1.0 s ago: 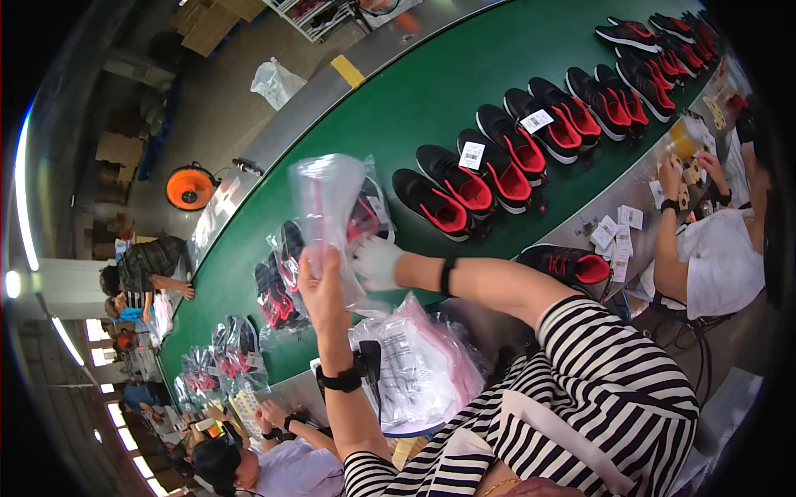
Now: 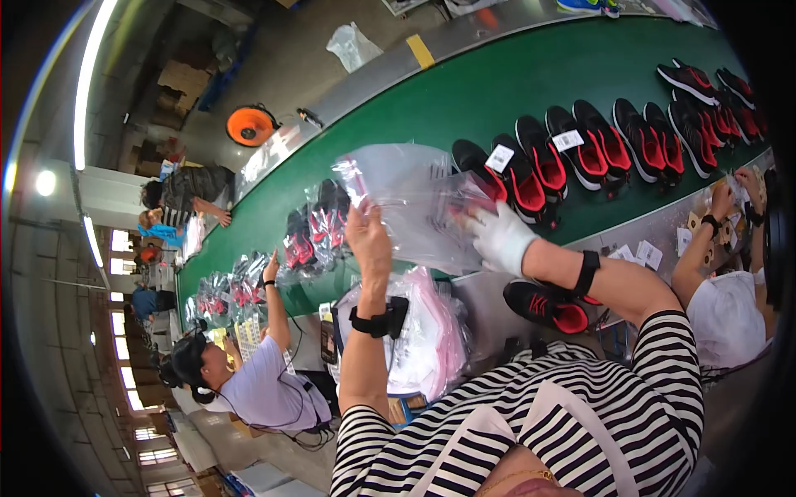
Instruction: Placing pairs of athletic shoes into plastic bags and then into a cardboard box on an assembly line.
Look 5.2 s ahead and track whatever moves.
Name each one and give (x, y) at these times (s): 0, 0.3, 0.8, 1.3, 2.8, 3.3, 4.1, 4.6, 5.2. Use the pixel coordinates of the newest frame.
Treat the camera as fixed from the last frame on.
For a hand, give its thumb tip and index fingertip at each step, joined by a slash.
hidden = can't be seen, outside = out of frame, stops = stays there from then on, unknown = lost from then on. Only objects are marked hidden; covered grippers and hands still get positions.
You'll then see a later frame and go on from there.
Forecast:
clear plastic bag: (410, 205) (372, 217) (375, 215) (396, 200) (418, 170) stops
pair of black and red sneakers: (473, 184) (473, 184) (453, 174) (482, 205) (415, 184) stops
clear plastic bag: hidden hidden hidden hidden (385, 197) (443, 184) (395, 206) (416, 210) (441, 168)
pair of black and red sneakers: (529, 165) (529, 165) (529, 165) (529, 165) (529, 165) (529, 165) (529, 165) (487, 166) (556, 181)
left hand: (378, 201)/(379, 198) (317, 219)/(321, 219) (338, 207)/(343, 207) (381, 173)/(384, 173) (356, 199)/(359, 192) (378, 199)/(393, 184) (344, 216)/(355, 221) (375, 209)/(383, 211) (420, 153)/(431, 154)
right hand: (483, 238)/(471, 208) (480, 181)/(478, 159) (466, 210)/(480, 199) (561, 199)/(548, 191) (435, 245)/(444, 248) (537, 170)/(545, 175) (520, 188)/(515, 165) (510, 207)/(514, 191) (631, 177)/(613, 160)

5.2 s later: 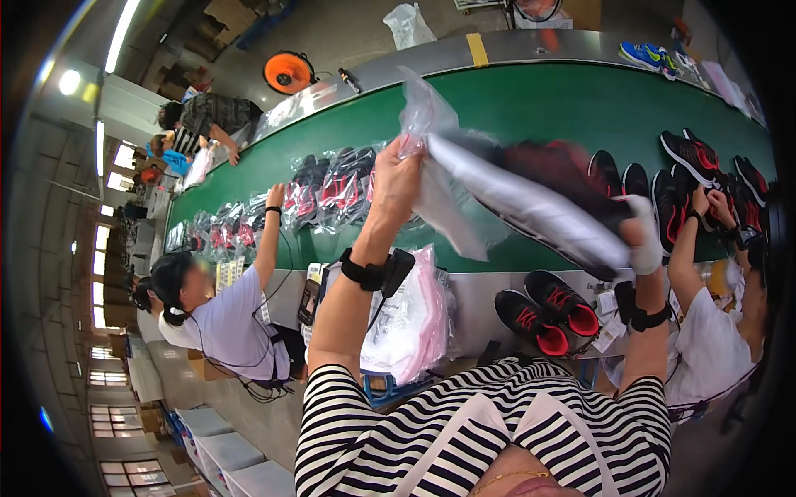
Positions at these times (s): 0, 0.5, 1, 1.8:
clear plastic bag: (438, 162) (532, 146) (524, 187) (431, 154)
pair of black and red sneakers: (541, 205) (505, 217) (522, 192) (434, 155)
left hand: (423, 142)/(432, 146) (595, 161)/(597, 159) (513, 238)/(510, 229) (433, 176)/(442, 176)
right hand: (613, 222)/(602, 203) (525, 286)/(543, 261) (483, 209)/(494, 201) (456, 204)/(455, 210)

